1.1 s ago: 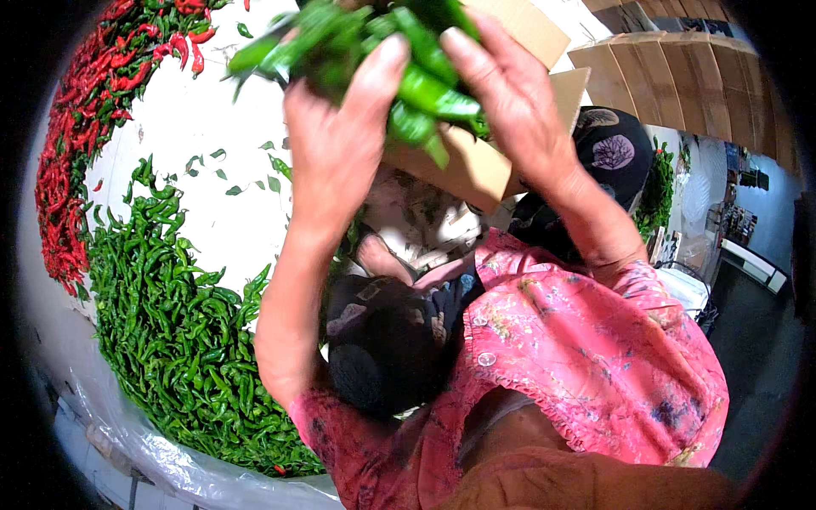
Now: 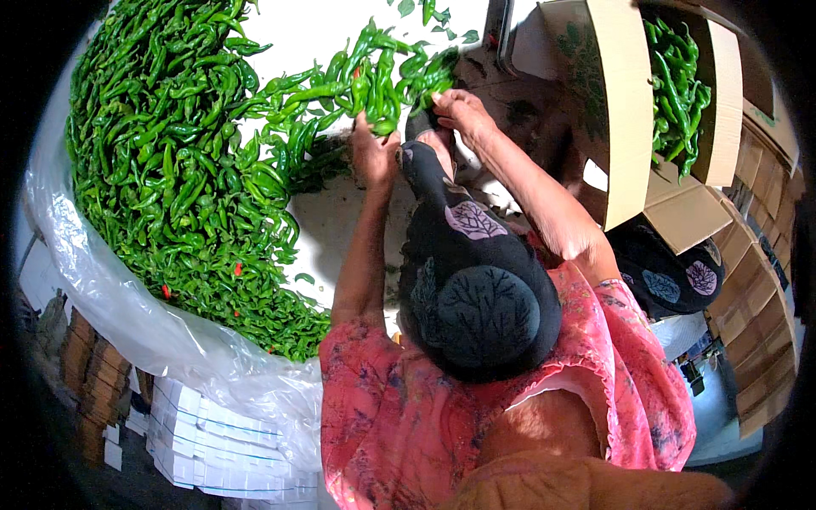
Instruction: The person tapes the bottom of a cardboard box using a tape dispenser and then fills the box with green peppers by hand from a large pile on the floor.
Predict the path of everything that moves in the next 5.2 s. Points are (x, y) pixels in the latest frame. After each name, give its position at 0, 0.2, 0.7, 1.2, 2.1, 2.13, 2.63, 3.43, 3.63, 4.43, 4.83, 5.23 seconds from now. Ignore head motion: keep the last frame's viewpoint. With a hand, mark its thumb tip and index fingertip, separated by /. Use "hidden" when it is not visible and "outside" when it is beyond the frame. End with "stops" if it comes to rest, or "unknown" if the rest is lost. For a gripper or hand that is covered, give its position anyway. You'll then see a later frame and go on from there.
bunch of green peppers: (380, 87) (380, 87) (380, 87) (380, 87) (392, 85) (391, 84) (382, 90) (390, 89) (372, 79) (675, 96) stops
left hand: (397, 132)/(364, 112) (362, 105)/(349, 83) (332, 71)/(315, 59) (339, 58)/(319, 43) (350, 79)/(343, 72) (350, 81)/(343, 73) (374, 95)/(367, 86) (384, 92)/(367, 72) (373, 108)/(366, 77) (661, 105)/(637, 47) (387, 133)/(380, 120) (375, 130)/(358, 120)
right hand: (432, 94)/(438, 103) (443, 78)/(450, 89) (420, 64)/(451, 68) (439, 59)/(446, 63) (412, 73)/(424, 58) (412, 71)/(423, 57) (408, 83)/(412, 68) (385, 81)/(385, 71) (369, 77)/(381, 61) (694, 163)/(720, 142) (657, 133)/(680, 95) (688, 144)/(695, 119)

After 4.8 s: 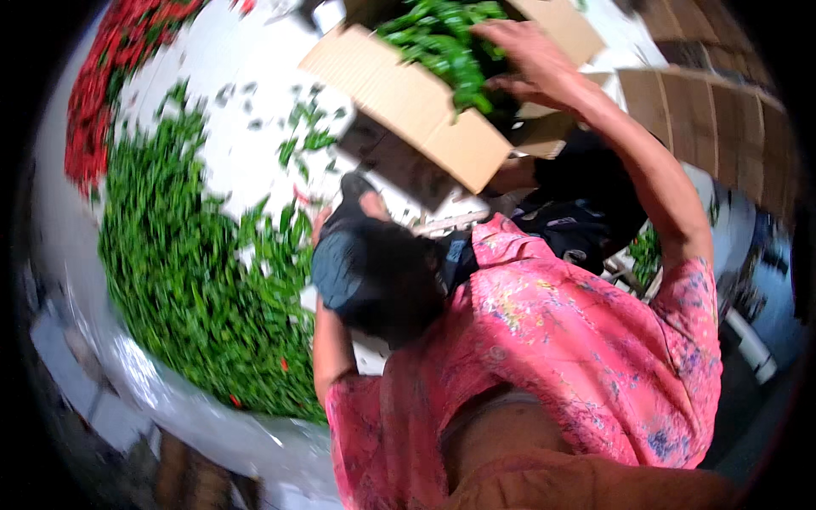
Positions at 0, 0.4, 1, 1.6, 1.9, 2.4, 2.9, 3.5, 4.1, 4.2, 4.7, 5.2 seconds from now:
small handful of green peppers: (306, 130) (306, 130) (289, 160) (303, 110) (330, 145) (354, 119) (412, 65) stops
loose pepper leaves: hidden (302, 112) (302, 112) (302, 112) (302, 112) (302, 112) (302, 112) (302, 112) (319, 140) (319, 157) (348, 199) (345, 214)
left hand: (336, 220)/(330, 212) (329, 222)/(316, 220) (297, 163)/(286, 166) (307, 113)/(299, 115) (326, 156)/(319, 140) (360, 41)/(348, 2) (439, 183)/(454, 164) (326, 140)/(318, 125) (341, 141)/(334, 122) (338, 155)/(331, 137) (347, 209)/(337, 197) (348, 267)/(334, 266)
right hand: (492, 75)/(474, 27) (493, 60)/(479, 34) (471, 62)/(452, 38) (471, 74)/(447, 44) (472, 81)/(447, 51) (495, 46)/(480, 18) (530, 26)/(520, 2) (500, 59)/(487, 35) (505, 69)/(492, 46) (505, 71)/(494, 48) (499, 74)/(486, 55) (484, 87)/(469, 66)

